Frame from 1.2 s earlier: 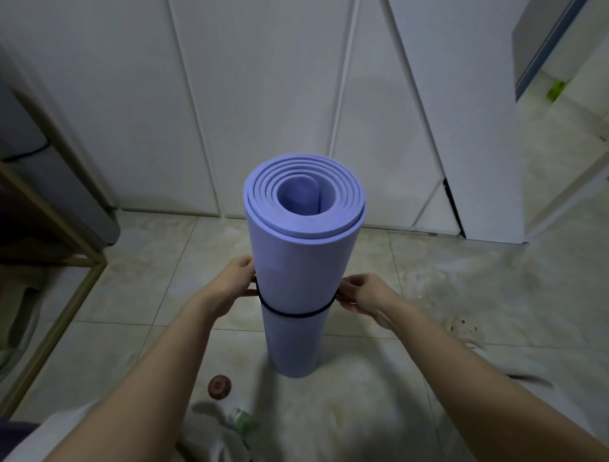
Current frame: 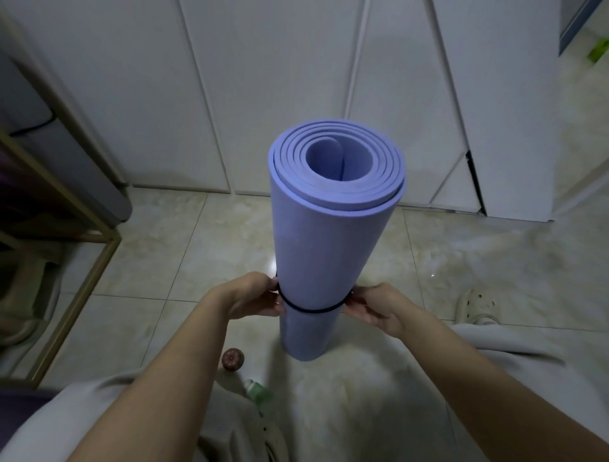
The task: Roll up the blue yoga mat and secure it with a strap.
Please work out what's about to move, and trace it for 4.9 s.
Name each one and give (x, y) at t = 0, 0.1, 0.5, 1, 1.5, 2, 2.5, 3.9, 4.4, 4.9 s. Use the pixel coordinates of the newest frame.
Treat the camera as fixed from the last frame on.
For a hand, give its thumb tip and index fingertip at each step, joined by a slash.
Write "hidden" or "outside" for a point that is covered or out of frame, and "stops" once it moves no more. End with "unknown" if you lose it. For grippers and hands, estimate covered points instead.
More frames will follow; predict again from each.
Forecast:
rolled blue yoga mat: (324, 248) (324, 246) (309, 238) (307, 241) (304, 244) (302, 255) (205, 189) (71, 133) (74, 128) (155, 223)
black elastic strap: (312, 311) (314, 307) (307, 300) (304, 307) (305, 305) (297, 320) (104, 250) (23, 132) (28, 126) (51, 139)
left hand: (270, 287)/(290, 295) (275, 288)/(292, 294) (274, 286)/(284, 289) (265, 301)/(269, 289) (267, 285)/(266, 286) (257, 199)/(252, 163) (101, 126)/(18, 25) outside outside (51, 223)/(51, 212)
right hand: (349, 289)/(338, 294) (349, 290)/(337, 292) (336, 289)/(326, 294) (336, 301)/(333, 296) (372, 206)/(372, 139) (305, 225)/(298, 159) (127, 134)/(110, 62) (1, 68)/outside (29, 54)/outside (117, 136)/(106, 123)

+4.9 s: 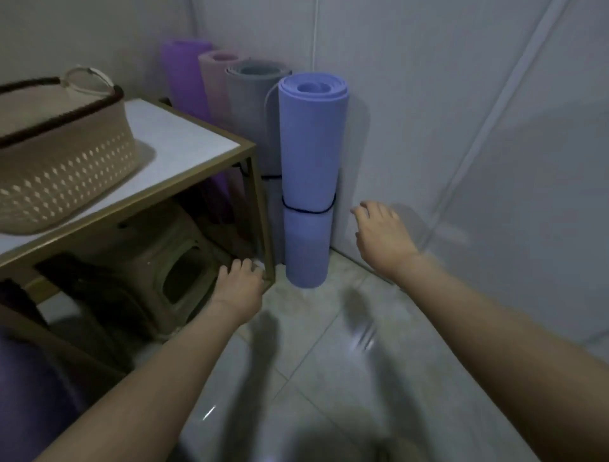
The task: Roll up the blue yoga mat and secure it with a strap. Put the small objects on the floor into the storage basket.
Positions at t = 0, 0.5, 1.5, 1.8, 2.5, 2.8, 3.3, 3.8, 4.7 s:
small round red patterned tin: outside outside outside outside (382, 456) (399, 425) (331, 381) (140, 233) outside
green tube with white cap: outside outside outside outside outside outside (380, 441) (200, 277) hidden
beige storage basket with brown rim: (59, 152) (59, 152) (59, 152) (59, 152) (59, 152) (59, 152) (59, 152) (59, 152) (66, 166)
left hand: (257, 286)/(260, 269) (317, 451)/(323, 431) outside outside outside/(391, 447) (405, 412)/(414, 423) (330, 375)/(339, 358) (14, 222)/(35, 172) outside
right hand: (362, 229)/(355, 210) (394, 409)/(385, 390) outside outside outside/(388, 451) (400, 441)/(404, 410) (322, 413)/(328, 358) (129, 271)/(138, 194) outside

